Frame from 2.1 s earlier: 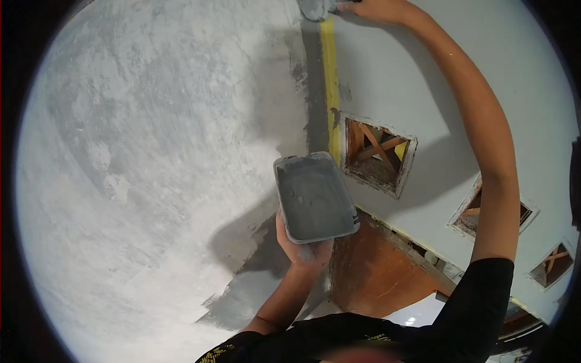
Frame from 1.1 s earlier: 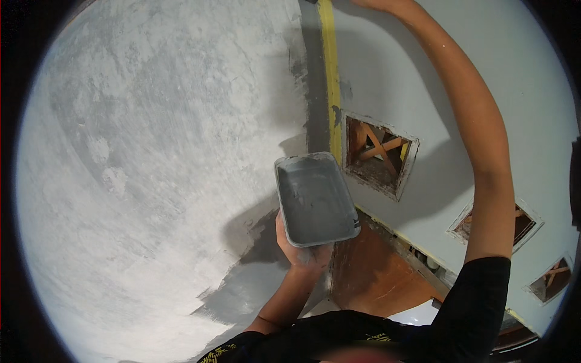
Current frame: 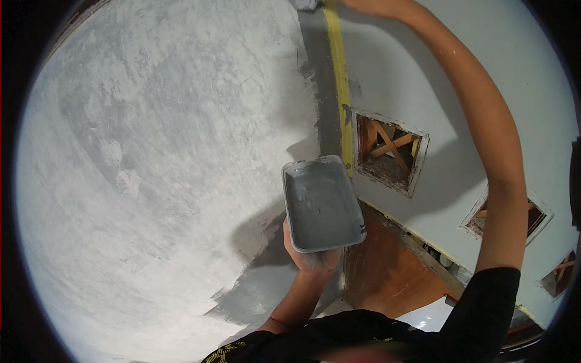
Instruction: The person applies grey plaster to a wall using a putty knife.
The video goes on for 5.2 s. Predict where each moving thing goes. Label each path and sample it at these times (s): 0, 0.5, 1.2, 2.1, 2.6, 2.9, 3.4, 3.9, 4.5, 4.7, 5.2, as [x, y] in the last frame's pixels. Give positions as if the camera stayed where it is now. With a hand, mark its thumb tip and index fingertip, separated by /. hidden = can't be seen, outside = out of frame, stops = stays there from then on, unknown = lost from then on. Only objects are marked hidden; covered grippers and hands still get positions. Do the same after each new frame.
grey rectangular plaster tub: [323, 203] [332, 202] [329, 193] [321, 198] [319, 199] [335, 203] [326, 210] [325, 241] [314, 280] [314, 282] [316, 284]
plaster-coated brush-like tool with black handle: [313, 4] [327, 41] hidden hidden [329, 10] [347, 88] [330, 67] [343, 185] [357, 244] [341, 270] [325, 279]
left hand: [292, 215]/[308, 193] [301, 213]/[318, 191] [294, 205]/[312, 182] [286, 209]/[306, 188] [284, 210]/[304, 189] [297, 211]/[319, 189] [295, 217]/[313, 197] [299, 248]/[321, 234] [289, 280]/[308, 269] [291, 283]/[307, 272] [296, 284]/[313, 274]
right hand: outside [351, 36]/[359, 31] outside outside [351, 3]/[359, 4] [363, 81]/[371, 73] [354, 72]/[360, 71] [359, 199]/[357, 189] [370, 258]/[368, 256] [359, 274]/[357, 266] [342, 282]/[340, 272]

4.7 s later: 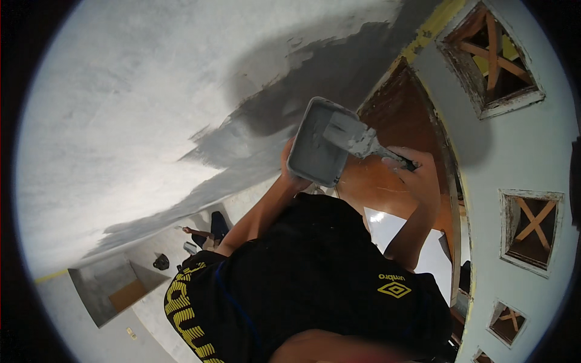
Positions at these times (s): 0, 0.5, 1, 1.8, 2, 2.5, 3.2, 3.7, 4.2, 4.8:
grey rectangular plaster tub: [321, 143] [323, 147] [310, 140] [304, 132] [300, 132] [299, 130] [319, 125] [330, 126] [337, 125] [337, 124]
plaster-coated brush-like tool with black handle: [366, 144] [342, 148] [354, 147] [351, 136] [354, 139] [381, 113] outside [433, 20] hidden [433, 21]
left hand: [294, 135]/[318, 128] [299, 139]/[323, 133] [284, 135]/[303, 128] [277, 130]/[299, 119] [274, 133]/[294, 120] [270, 133]/[292, 120] [289, 121]/[313, 111] [301, 122]/[327, 113] [306, 122]/[332, 110] [309, 120]/[334, 111]
right hand: [386, 161]/[386, 149] [362, 161]/[363, 146] [375, 162]/[376, 150] [385, 153]/[370, 135] [387, 157]/[369, 144] [396, 139]/[397, 121] [472, 13]/[469, 4] [456, 42]/[450, 31] unknown

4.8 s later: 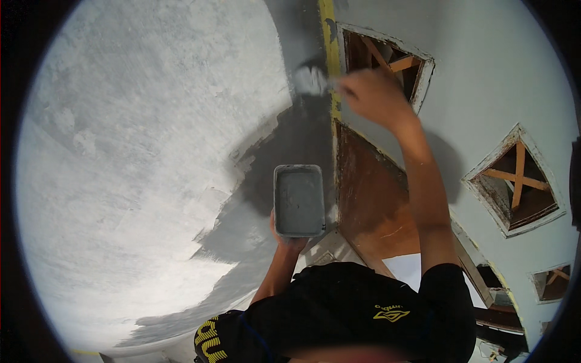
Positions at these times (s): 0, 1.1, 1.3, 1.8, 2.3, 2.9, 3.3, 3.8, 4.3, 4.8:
grey rectangular plaster tub: [299, 201] [296, 197] [296, 194] [306, 193] [302, 196] [297, 199] [289, 201] [287, 192] [283, 195] [288, 192]
plaster-coated brush-like tool with black handle: [318, 82] [312, 67] [315, 20] [327, 43] [327, 112] [321, 5] [294, 12] [324, 129] outside [307, 127]
left hand: [275, 206]/[292, 192] [272, 204]/[288, 190] [273, 200]/[289, 184] [283, 198]/[300, 183] [280, 202]/[296, 188] [273, 206]/[289, 192] [265, 209]/[281, 192] [262, 198]/[278, 183] [260, 200]/[278, 183] [267, 196]/[284, 181]
right hand: [343, 89]/[345, 90] [332, 76]/[333, 74] [335, 35]/[340, 33] [347, 58]/[344, 51] [340, 123]/[345, 126] outside/[312, 8] [307, 29]/[305, 37] [336, 142]/[333, 146] [311, 21]/[304, 5] [336, 134]/[320, 123]

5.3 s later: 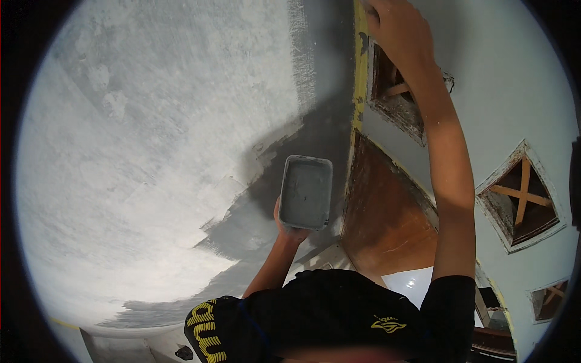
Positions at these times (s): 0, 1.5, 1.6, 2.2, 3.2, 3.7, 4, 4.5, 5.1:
grey rectangular plaster tub: [305, 192] [308, 193] [308, 194] [302, 191] [295, 196] [288, 194] [291, 191] [300, 192] [305, 209]
plaster-coated brush-like tool with black handle: hidden [327, 127] [328, 127] [331, 21] [328, 53] [327, 102] [322, 11] [326, 50] [338, 161]
left hand: [283, 195]/[303, 183] [285, 195]/[303, 183] [286, 196]/[304, 183] [280, 197]/[296, 183] [273, 200]/[290, 185] [269, 197]/[285, 183] [270, 196]/[286, 181] [278, 198]/[295, 183] [284, 212]/[302, 200]
right hand: [370, 10]/[367, 1] [356, 133]/[341, 121] [356, 134]/[343, 122] [362, 50]/[350, 30] [356, 82]/[342, 57] [356, 113]/[342, 102] [361, 27]/[343, 15] [351, 78]/[342, 59] [348, 179]/[349, 168]

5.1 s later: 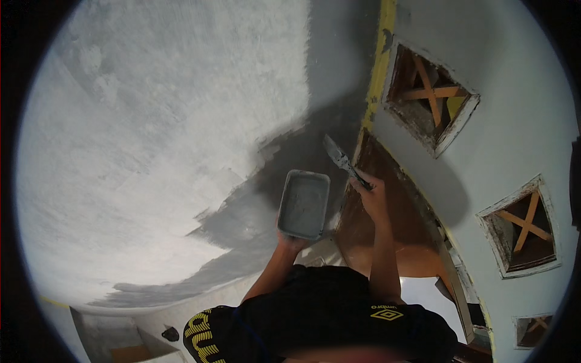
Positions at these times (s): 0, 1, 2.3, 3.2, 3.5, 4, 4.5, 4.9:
grey rectangular plaster tub: [304, 205] [309, 216] [283, 212] [274, 215] [281, 216] [303, 205] [305, 201] [311, 195]
plaster-coated brush-like tool with black handle: [342, 160] [321, 219] [335, 209] [328, 210] [353, 174] outside outside outside
left hand: [282, 207]/[301, 196] [287, 212]/[309, 204] [264, 217]/[278, 205] [256, 219]/[269, 206] [260, 221]/[274, 208] [283, 204]/[301, 193] [283, 198]/[304, 188] [288, 193]/[309, 183]
right hand: [352, 179]/[353, 168] [338, 222]/[332, 213] [353, 217]/[349, 206] [345, 217]/[341, 214] [366, 194]/[364, 182] outside outside outside

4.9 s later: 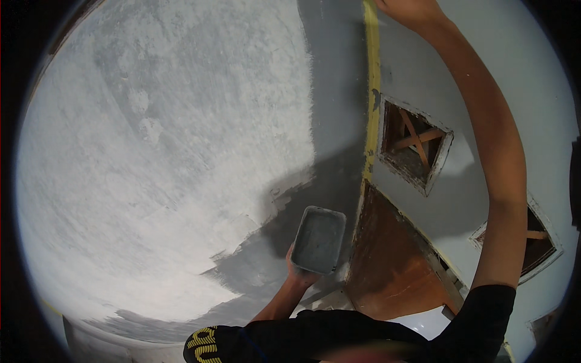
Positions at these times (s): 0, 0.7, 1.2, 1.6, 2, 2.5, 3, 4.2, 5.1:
grey rectangular plaster tub: [319, 240] [318, 237] [320, 234] [317, 236] [324, 227] [335, 223] [345, 218] [336, 220] [320, 222]
plaster-coated brush-like tool with black handle: [341, 41] [342, 23] [342, 9] outside hidden hidden hidden hidden hidden
left hand: [298, 239]/[316, 230] [299, 237]/[316, 228] [299, 235]/[318, 225] [299, 235]/[316, 226] [304, 226]/[323, 216] [314, 223]/[335, 212] [324, 218]/[344, 207] [314, 221]/[334, 209] [296, 223]/[317, 209]
right hand: outside [371, 26]/[368, 23] outside outside outside outside outside outside outside

